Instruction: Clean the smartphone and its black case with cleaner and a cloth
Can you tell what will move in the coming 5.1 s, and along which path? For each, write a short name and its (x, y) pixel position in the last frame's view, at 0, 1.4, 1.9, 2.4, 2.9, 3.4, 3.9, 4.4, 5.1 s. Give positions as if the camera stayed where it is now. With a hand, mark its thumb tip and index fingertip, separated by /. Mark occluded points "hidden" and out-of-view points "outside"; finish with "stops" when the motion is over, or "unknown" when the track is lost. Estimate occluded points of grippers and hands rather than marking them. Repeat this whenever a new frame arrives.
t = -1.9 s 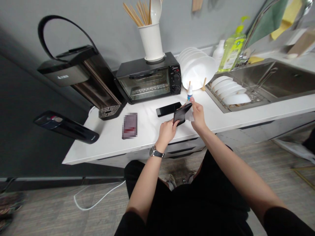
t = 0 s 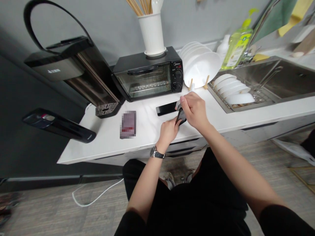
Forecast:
black phone case: (181, 117) (180, 120) (182, 113) (176, 121) (184, 115) (188, 118) (185, 123) (187, 121) (189, 117)
light gray cleaning cloth: (180, 108) (178, 113) (189, 107) (188, 107) (188, 107) (207, 123) (188, 119) (182, 119) (179, 121)
right hand: (181, 97)/(177, 111) (177, 107)/(177, 115) (192, 90)/(182, 106) (173, 110)/(172, 118) (188, 99)/(188, 113) (211, 102)/(208, 117) (189, 116)/(186, 120) (182, 121)/(180, 119) (174, 121)/(172, 116)

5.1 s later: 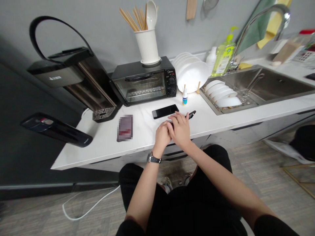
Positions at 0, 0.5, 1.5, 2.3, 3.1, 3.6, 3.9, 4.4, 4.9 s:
light gray cleaning cloth: (174, 123) (171, 125) hidden (169, 121) (190, 116) (168, 128) (179, 124) (192, 112) (163, 134)
right hand: (168, 123)/(167, 118) (172, 126)/(168, 121) (174, 126)/(170, 123) (162, 136)/(161, 126) (183, 118)/(188, 110) (157, 143)/(159, 126) (173, 129)/(176, 115) (180, 121)/(186, 108) (161, 142)/(162, 126)

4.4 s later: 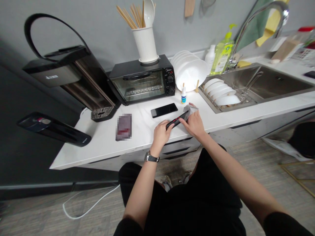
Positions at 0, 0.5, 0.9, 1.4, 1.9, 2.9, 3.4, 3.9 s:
light gray cleaning cloth: (190, 110) (162, 132) (187, 115) (161, 127) (191, 115) (177, 119) (184, 118) (175, 120)
left hand: (173, 123)/(172, 128) (169, 128)/(171, 126) (174, 124)/(174, 127) (167, 128)/(170, 127) (174, 124)/(173, 128) (168, 129)/(170, 126) (174, 124)/(173, 129) unknown
right hand: (178, 119)/(185, 107) (159, 141)/(160, 124) (186, 113)/(185, 116) (161, 133)/(158, 124) (189, 112)/(187, 112) (165, 133)/(158, 126) (182, 114)/(182, 114) (157, 137)/(158, 125)

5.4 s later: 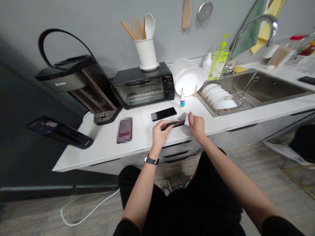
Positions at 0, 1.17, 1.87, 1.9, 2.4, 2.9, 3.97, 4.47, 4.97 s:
black phone case: (174, 124) (172, 123) (184, 110) (184, 110) (174, 121) hidden hidden (172, 125) (174, 126)
light gray cleaning cloth: (185, 119) (165, 115) (162, 123) (162, 125) (173, 110) (163, 125) (166, 123) (172, 116) (169, 122)
right hand: (188, 112)/(190, 124) (169, 107)/(171, 115) (161, 115)/(162, 119) (160, 117)/(162, 120) (177, 100)/(181, 113) (162, 118)/(163, 121) (163, 116)/(165, 120) (175, 105)/(176, 116) (169, 112)/(171, 117)

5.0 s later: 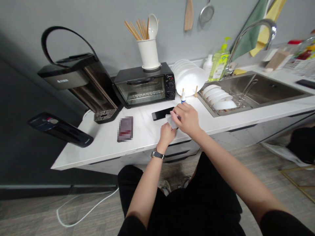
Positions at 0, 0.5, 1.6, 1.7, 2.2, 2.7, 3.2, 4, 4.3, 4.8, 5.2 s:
black phone case: (175, 126) (177, 119) (176, 121) (175, 124) (177, 120) (172, 127) (178, 119) (177, 123) (179, 120) (174, 126) (176, 121)
light gray cleaning cloth: (172, 121) (180, 110) (176, 116) (173, 121) (177, 112) (168, 122) (179, 111) (172, 115) (178, 112) (170, 122) (195, 115)
right hand: (172, 111)/(174, 116) (184, 96)/(183, 111) (178, 105)/(174, 112) (172, 110)/(169, 116) (181, 98)/(175, 111) (166, 114)/(165, 118) (183, 99)/(176, 110) (173, 106)/(170, 113) (182, 99)/(176, 109) (168, 116)/(167, 119) (199, 104)/(197, 116)

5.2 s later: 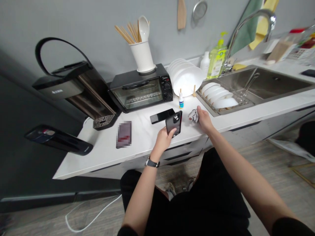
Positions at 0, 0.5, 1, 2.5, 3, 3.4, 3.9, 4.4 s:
black phone case: (174, 123) (170, 125) (166, 121) stops
black smartphone with gray back: (162, 116) (162, 116) (163, 115) (170, 129) (172, 126) (169, 130) (173, 125) (169, 130)
light gray cleaning cloth: (194, 116) (201, 112) (199, 112) (178, 116) (175, 119) (173, 122) (175, 123) (176, 123)
left hand: (175, 127)/(175, 127) (165, 123)/(165, 118) (164, 120)/(164, 112) (167, 140)/(161, 124) (160, 140)/(152, 121) (168, 140)/(154, 120) (160, 139)/(151, 121) (169, 140)/(152, 119)
right hand: (197, 104)/(195, 116) (204, 101)/(201, 107) (199, 107)/(196, 111) (175, 118)/(175, 116) (161, 144)/(154, 137) (174, 129)/(171, 118) (159, 144)/(154, 135) (176, 126)/(176, 116)

